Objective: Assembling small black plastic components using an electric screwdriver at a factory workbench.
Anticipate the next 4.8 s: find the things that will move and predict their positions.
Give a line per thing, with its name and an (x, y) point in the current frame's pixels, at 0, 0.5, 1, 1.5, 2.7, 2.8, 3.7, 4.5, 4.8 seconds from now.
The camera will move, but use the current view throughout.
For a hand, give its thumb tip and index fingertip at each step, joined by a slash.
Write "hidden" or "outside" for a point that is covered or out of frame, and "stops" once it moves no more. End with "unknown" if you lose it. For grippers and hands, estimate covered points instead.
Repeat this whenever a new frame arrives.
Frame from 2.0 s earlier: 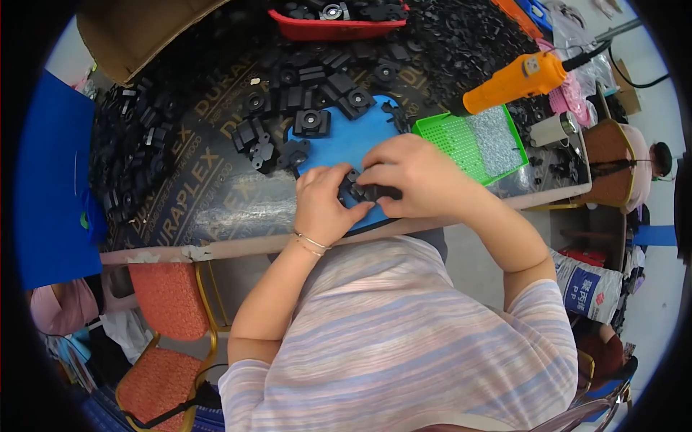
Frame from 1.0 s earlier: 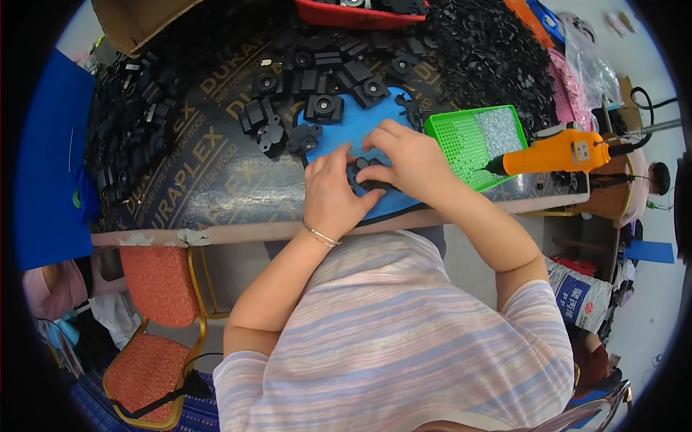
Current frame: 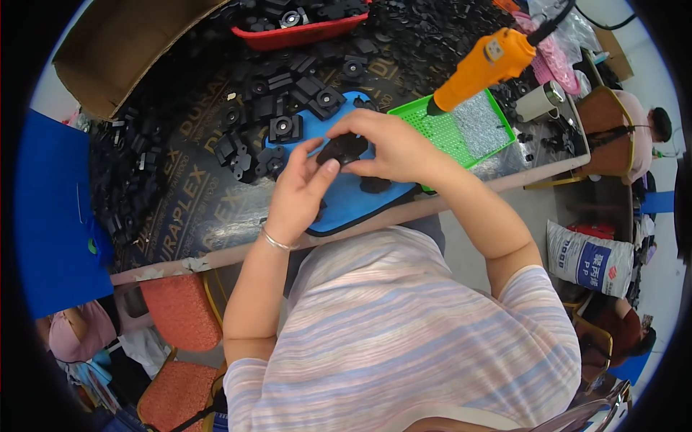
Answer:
black plastic housing: (343, 150) (313, 201) (321, 197) stops
bunch of small black plastic clips: (364, 105) (367, 107) (360, 103) (362, 100) (351, 121) (350, 121) (344, 137) stops
left hand: (334, 163)/(324, 145) (326, 223)/(303, 182) (338, 217)/(309, 180) stops
right hand: (351, 171)/(333, 135) (369, 124)/(367, 102) (366, 108)/(370, 95) (369, 103)/(369, 87) (358, 130)/(357, 115) (357, 127)/(356, 114) (326, 187)/(321, 179) (326, 184)/(323, 175) (330, 182)/(322, 169)

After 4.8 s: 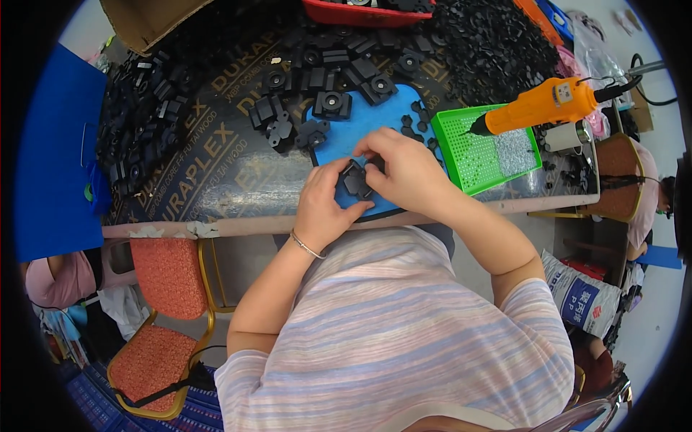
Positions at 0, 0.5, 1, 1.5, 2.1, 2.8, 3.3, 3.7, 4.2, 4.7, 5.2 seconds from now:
black plastic housing: (356, 181) (358, 182) (360, 182) (359, 181) (359, 181) (361, 180) (354, 181) (339, 168) (343, 170) (339, 168) (346, 171)
small black plastic clip: hidden hidden hidden hidden hidden hidden (389, 141) (381, 171) (357, 175) (368, 209) (368, 208)
left hand: (368, 204)/(349, 163) (367, 203)/(351, 162) (366, 203)/(352, 162) (366, 203)/(352, 163) (369, 204)/(353, 163) (371, 202)/(354, 160) (364, 200)/(348, 160) (308, 168)/(339, 148) (310, 157)/(346, 153) (308, 162)/(347, 150) (325, 169)/(349, 147)
right hand: (370, 169)/(364, 154) (364, 185)/(358, 166) (374, 183)/(359, 164) (372, 182)/(358, 161) (372, 182)/(360, 162) (373, 181)/(363, 160) (389, 155)/(375, 121) (386, 173)/(362, 140) (375, 181)/(354, 166) (381, 207)/(373, 199) (381, 207)/(372, 198)

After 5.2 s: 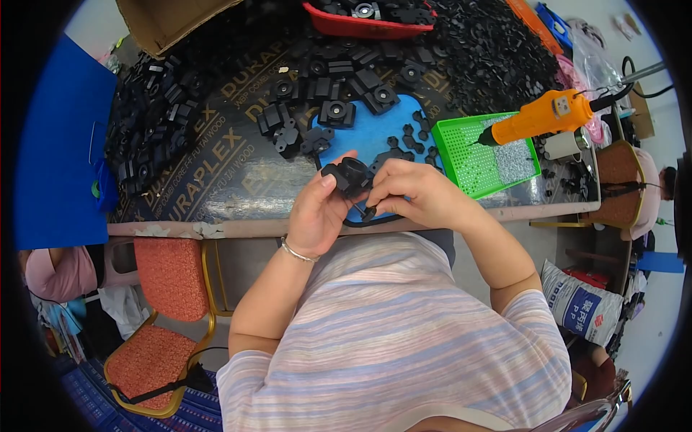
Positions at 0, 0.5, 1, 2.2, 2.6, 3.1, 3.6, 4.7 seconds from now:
orange electric screwdriver: (541, 118) (541, 118) (541, 118) (541, 118) (541, 118) (541, 118) (541, 118) (556, 124)
black plastic housing: (348, 177) (353, 178) (340, 171) (351, 187) (354, 192) (363, 190) (363, 190) (353, 190)
black plastic housing: (316, 140) (316, 140) (316, 140) (316, 140) (316, 140) (316, 140) (306, 116) hidden
small black plastic clip: (369, 213) (363, 201) (365, 199) (379, 186) hidden hidden hidden hidden
left hand: (328, 174)/(352, 154) (332, 172)/(357, 155) (320, 165)/(345, 148) (323, 180)/(361, 162) (360, 210)/(352, 166) (338, 179)/(319, 133) (274, 107)/(304, 96) (368, 212)/(348, 163)
right hand: (381, 212)/(373, 203) (378, 203)/(371, 192) (376, 201)/(371, 192) (366, 204)/(380, 178) (388, 198)/(396, 179) (383, 228)/(390, 221) (373, 237)/(380, 234) (533, 117)/(533, 81)

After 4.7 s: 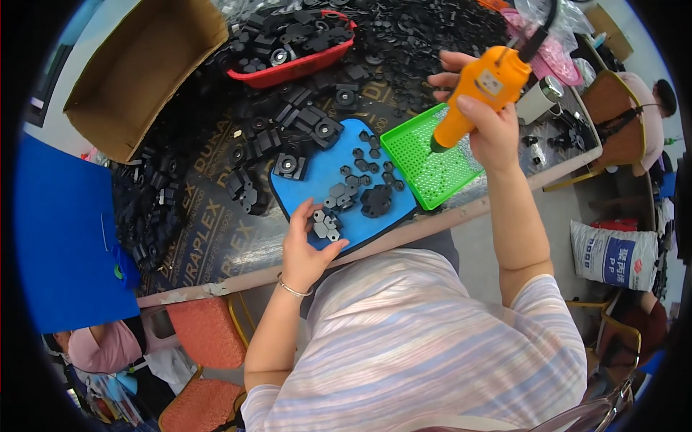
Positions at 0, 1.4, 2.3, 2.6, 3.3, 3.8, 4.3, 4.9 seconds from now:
orange electric screwdriver: (480, 95) (445, 113) (296, 169) (293, 173) (455, 96) (471, 97) (428, 126) (286, 226)
black plastic housing: (325, 225) (338, 218) (342, 221) (341, 226) (340, 217) (336, 218) (342, 218) (346, 215)
left hand: (346, 241)/(313, 202) (357, 235)/(325, 202) (360, 236)/(333, 204) (361, 237)/(333, 206) (357, 237)/(326, 205) (357, 238)/(324, 206) (359, 238)/(327, 206) (363, 234)/(331, 201)
right hand: (459, 97)/(450, 55) (449, 111)/(452, 87) (290, 204)/(292, 173) (285, 217)/(282, 186) (435, 95)/(444, 78) (437, 98)/(446, 84) (451, 118)/(449, 95) (322, 234)/(323, 196)

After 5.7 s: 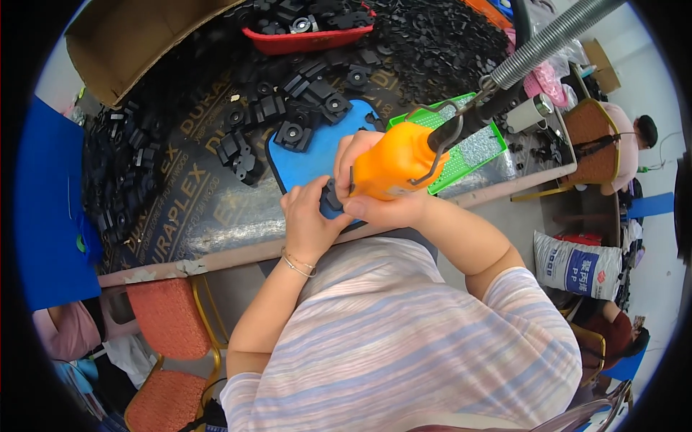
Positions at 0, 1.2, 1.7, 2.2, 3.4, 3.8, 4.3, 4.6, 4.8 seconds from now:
orange electric screwdriver: (394, 164) (512, 112) (498, 115) (495, 115) (427, 107) (408, 107) (426, 126) (507, 99) (496, 115)
black plastic housing: (351, 167) (351, 167) (339, 178) (340, 180) (347, 181) stops
black plastic housing: (333, 198) (270, 152) stops
left hand: (351, 213)/(330, 181) (336, 194)/(323, 148) (345, 198)/(335, 165) (346, 198)/(334, 168) (353, 198)/(343, 169) stops
right hand: (344, 208)/(346, 175) (482, 109)/(498, 83) (469, 108)/(477, 94) (465, 110)/(472, 96) (377, 128)/(379, 103) (359, 139)/(364, 110) (384, 158)/(379, 131) (471, 101)/(465, 84) (463, 115)/(464, 100)

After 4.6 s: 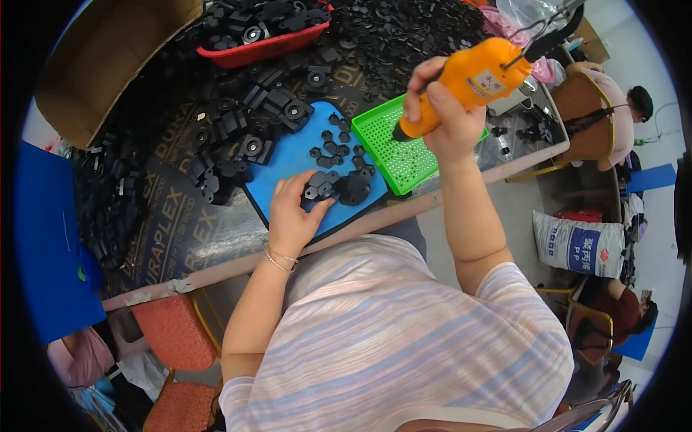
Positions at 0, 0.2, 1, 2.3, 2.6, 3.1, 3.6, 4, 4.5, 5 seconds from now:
orange electric screwdriver: (469, 83) (462, 102) (460, 104) (308, 144) (358, 131) (482, 104) (460, 103) (462, 107) (489, 114) (415, 120)
black plastic housing: (321, 186) (319, 186) (320, 185) (310, 202) (316, 192) (281, 173) stops
left hand: (328, 203)/(315, 175) (327, 203)/(313, 174) (328, 202)/(313, 174) (331, 196)/(318, 178) (327, 201)/(315, 185) (329, 209)/(300, 171) (357, 205)/(344, 171) stops
right hand: (425, 92)/(419, 73) (423, 107)/(424, 89) (429, 107)/(429, 91) (274, 205)/(264, 170) (307, 182)/(298, 157) (439, 101)/(440, 80) (420, 104)/(426, 87) (422, 106)/(429, 92) (453, 116)/(441, 95) (363, 144)/(368, 125)

